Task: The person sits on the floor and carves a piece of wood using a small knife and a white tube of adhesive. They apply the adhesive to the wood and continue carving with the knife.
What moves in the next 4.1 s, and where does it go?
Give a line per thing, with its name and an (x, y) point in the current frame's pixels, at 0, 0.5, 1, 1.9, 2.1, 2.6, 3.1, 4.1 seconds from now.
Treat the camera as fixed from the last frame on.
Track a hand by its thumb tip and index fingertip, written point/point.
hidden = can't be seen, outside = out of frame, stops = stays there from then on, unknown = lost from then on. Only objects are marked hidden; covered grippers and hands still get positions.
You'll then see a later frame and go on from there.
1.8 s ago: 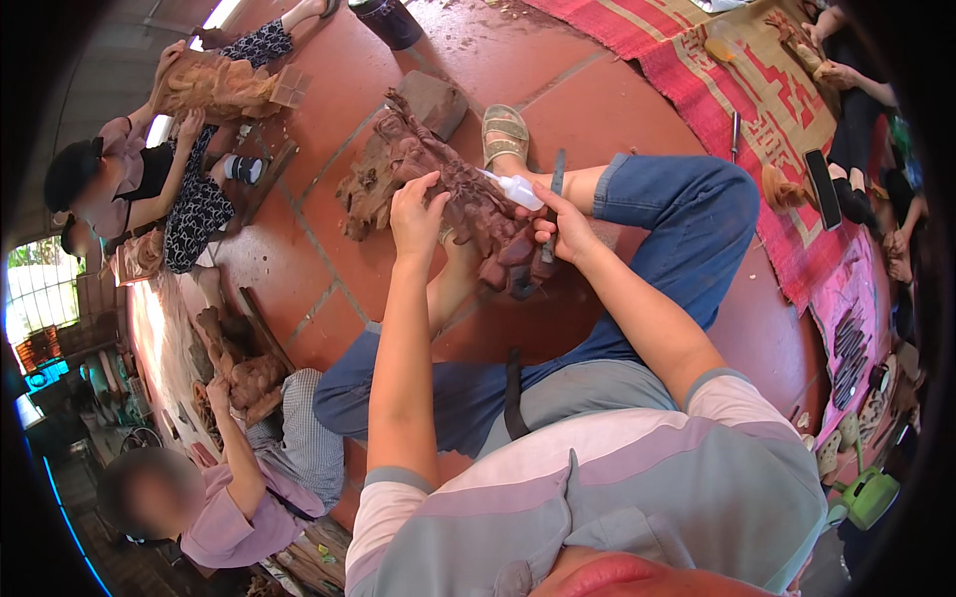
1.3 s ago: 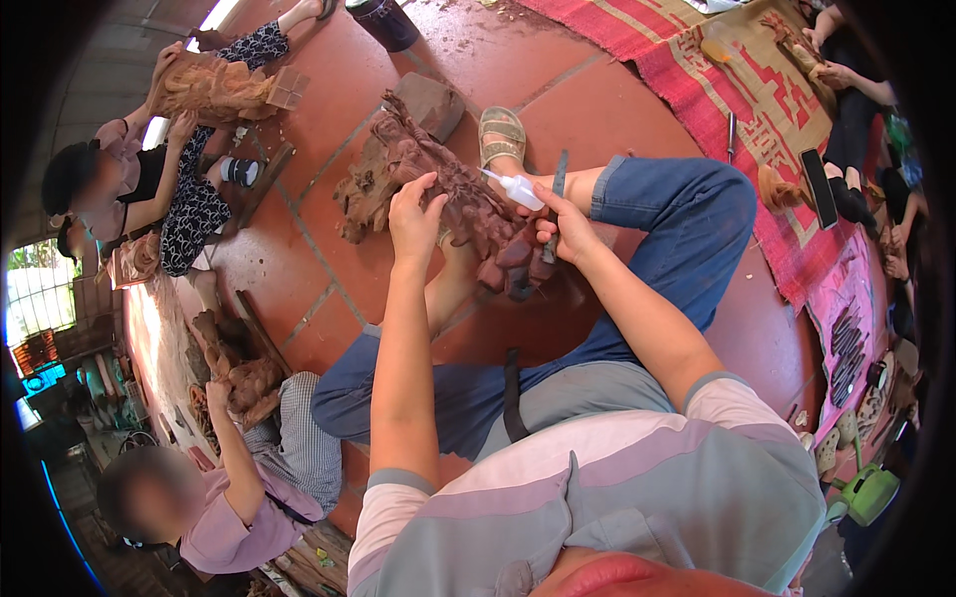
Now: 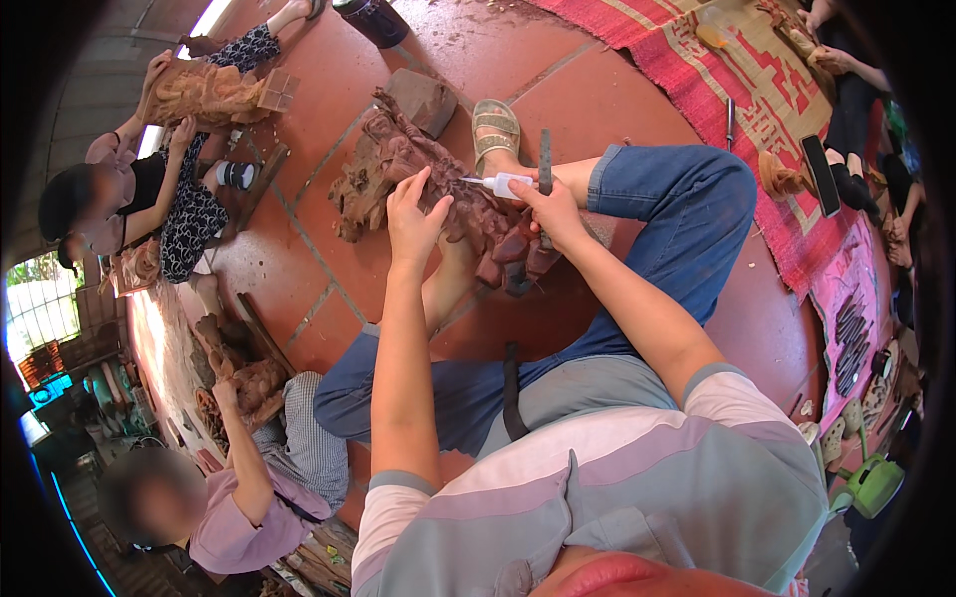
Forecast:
flat metal carving knife: (545, 176) (523, 159) (523, 158) (552, 181) stops

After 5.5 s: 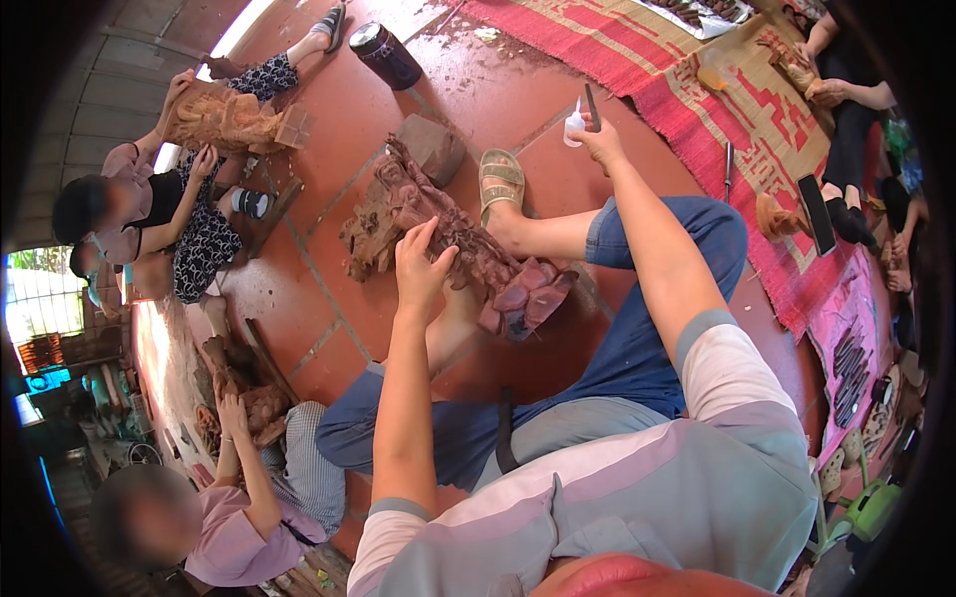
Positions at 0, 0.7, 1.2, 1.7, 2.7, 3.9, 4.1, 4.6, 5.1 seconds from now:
small white glue bottle: (575, 128) (583, 151) stops
flat metal carving knife: (595, 116) (590, 129) (506, 210) (490, 211) (488, 204) (489, 208) (494, 213) (486, 228) (484, 226)
right hand: (568, 132)/(577, 117) (586, 148)/(589, 133) (500, 230)/(501, 224) (485, 236)/(485, 223) (481, 230)/(485, 227) (482, 233)/(484, 227) (490, 238)/(490, 230) (481, 246)/(486, 243) (480, 246)/(484, 243)

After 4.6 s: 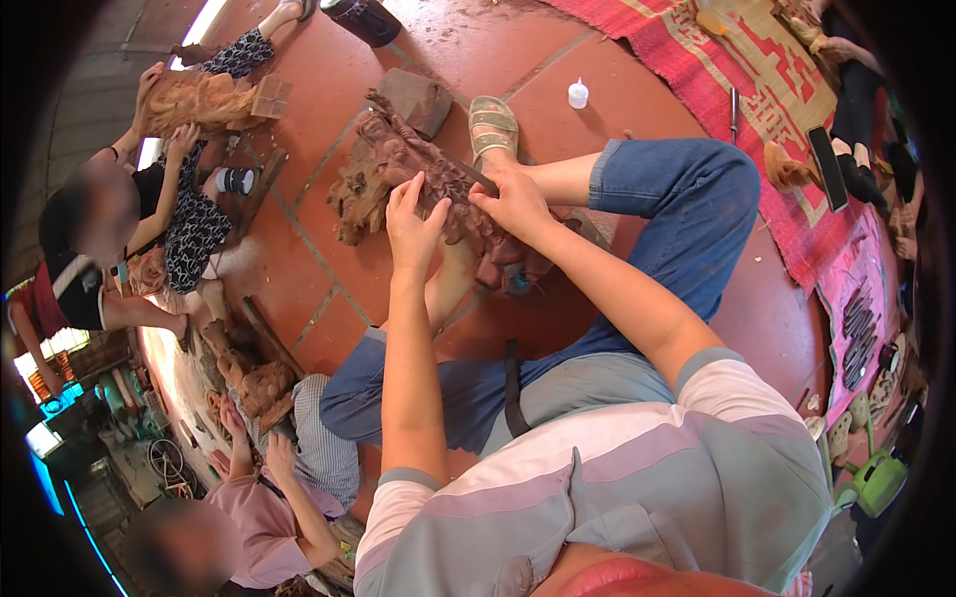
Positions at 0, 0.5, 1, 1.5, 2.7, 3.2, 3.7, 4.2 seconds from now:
flat metal carving knife: (480, 179) (476, 177) (481, 175) (529, 154) (861, 129) hidden (678, 46) (625, 80)
dark reddish carved wooden statue: (462, 199) (450, 192) (444, 199) (455, 197) (442, 211) (441, 205) (450, 196) (441, 204)
left hand: (445, 201)/(420, 173) (446, 202)/(422, 173) (464, 218)/(443, 206) (504, 217)/(447, 215) (483, 232)/(442, 216) (492, 227)/(453, 201) (482, 243)/(451, 218) (424, 224)/(424, 220)
right hand: (475, 197)/(480, 195) (474, 198)/(478, 194) (476, 194)/(479, 187) (511, 179)/(507, 173) (821, 133)/(807, 102) (885, 153)/(875, 124) (643, 34)/(626, 25) (591, 96)/(601, 72)

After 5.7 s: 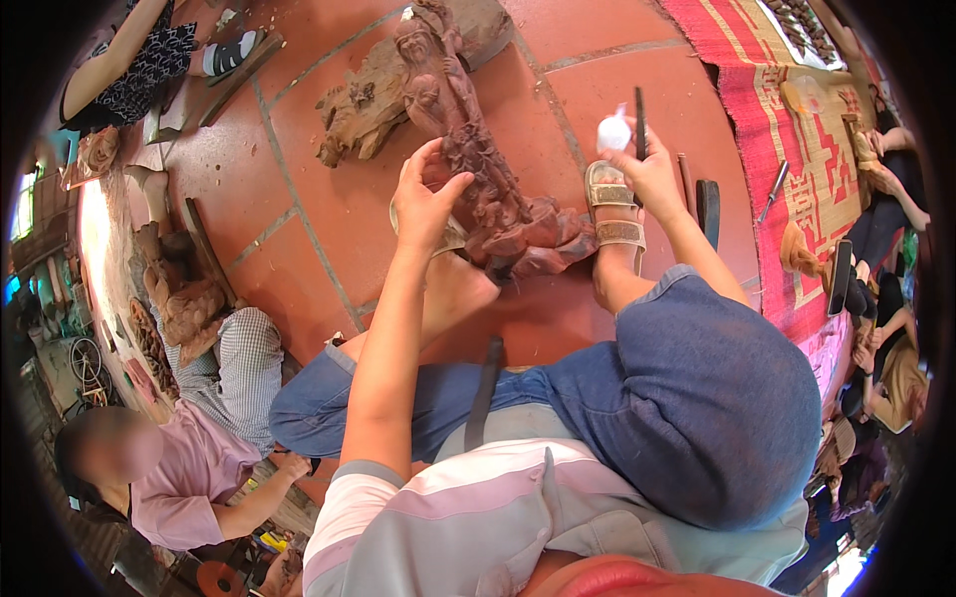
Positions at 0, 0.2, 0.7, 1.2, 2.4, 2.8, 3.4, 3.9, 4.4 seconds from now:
small white glue bottle: (614, 133) (572, 163) (551, 182) (543, 179) (585, 155) (577, 157) (554, 158) (551, 160) (545, 164)
flat metal carving knife: (641, 128) (602, 150) (566, 153) (550, 151) (620, 154) (612, 158) (578, 144) (571, 137) (558, 129)
left hand: (465, 176)/(438, 142) (472, 176)/(443, 140) (472, 181)/(443, 141) (461, 176)/(438, 142) (462, 177)/(438, 140) (455, 159)/(440, 134) (466, 154)/(440, 135) (468, 153)/(444, 135) (441, 246)/(422, 223)
right hand: (603, 153)/(611, 122) (572, 186)/(576, 147) (549, 202)/(553, 173) (543, 196)/(548, 163) (585, 174)/(584, 147) (575, 174)/(575, 149) (549, 175)/(550, 151) stops

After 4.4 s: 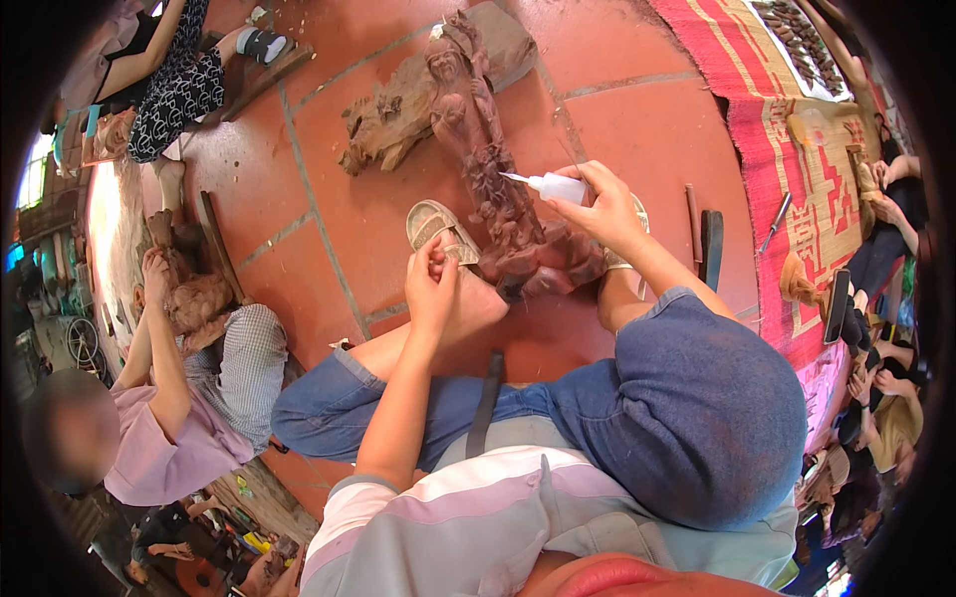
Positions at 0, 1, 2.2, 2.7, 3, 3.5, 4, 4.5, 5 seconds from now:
small white glue bottle: (560, 188) (561, 176) (626, 149) (649, 148) (635, 158) (635, 163) (628, 167) (615, 171) (621, 178)
flat metal carving knife: (574, 155) (574, 151) (654, 155) (672, 165) (659, 170) (659, 175) (653, 179) (641, 182) (645, 188)
left hand: (454, 261)/(437, 238) (450, 266)/(441, 244) (451, 263)/(441, 241) (443, 235)/(444, 233) (464, 155)/(459, 146) (475, 149)/(469, 146) (448, 159)/(442, 154) (527, 240)/(501, 195) (535, 226)/(498, 188)
right hand: (556, 202)/(561, 177) (552, 189)/(565, 165) (626, 155)/(632, 134) (642, 159)/(651, 133) (630, 169)/(636, 142) (632, 173)/(634, 150) (627, 177)/(628, 152) (616, 181)/(614, 158) (620, 188)/(618, 163)

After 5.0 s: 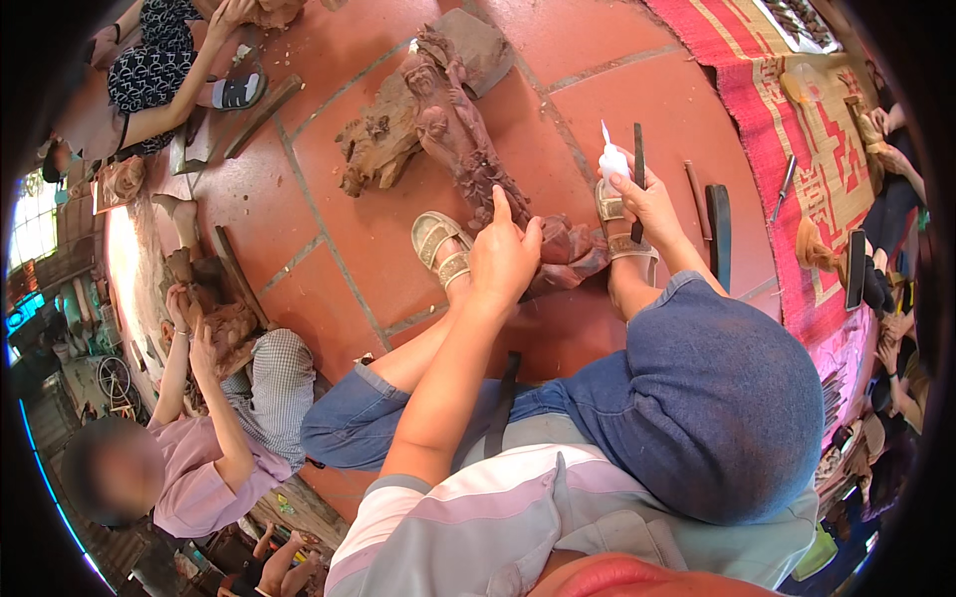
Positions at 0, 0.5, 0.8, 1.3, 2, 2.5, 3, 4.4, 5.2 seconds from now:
small white glue bottle: (614, 164) (605, 165) (609, 166) (602, 167) (606, 166) (612, 165) (613, 176) (625, 161) (558, 179)
flat metal carving knife: (639, 172) (630, 172) (634, 173) (627, 173) (632, 172) (640, 172) (636, 182) (652, 164) (578, 161)
left hand: (533, 225)/(492, 192) (470, 205)/(471, 206) (482, 203)/(481, 207) (486, 200)/(481, 210) (482, 202)/(476, 207) (449, 223)/(451, 219) (468, 182)/(460, 180) (470, 280)/(467, 283) (473, 274)/(474, 291)
right hand: (613, 175)/(610, 150) (605, 177)/(602, 153) (609, 179)/(605, 154) (601, 179)/(598, 155) (607, 179)/(603, 155) (613, 176)/(610, 151) (610, 186)/(607, 165) (622, 173)/(624, 147) (554, 195)/(552, 165)

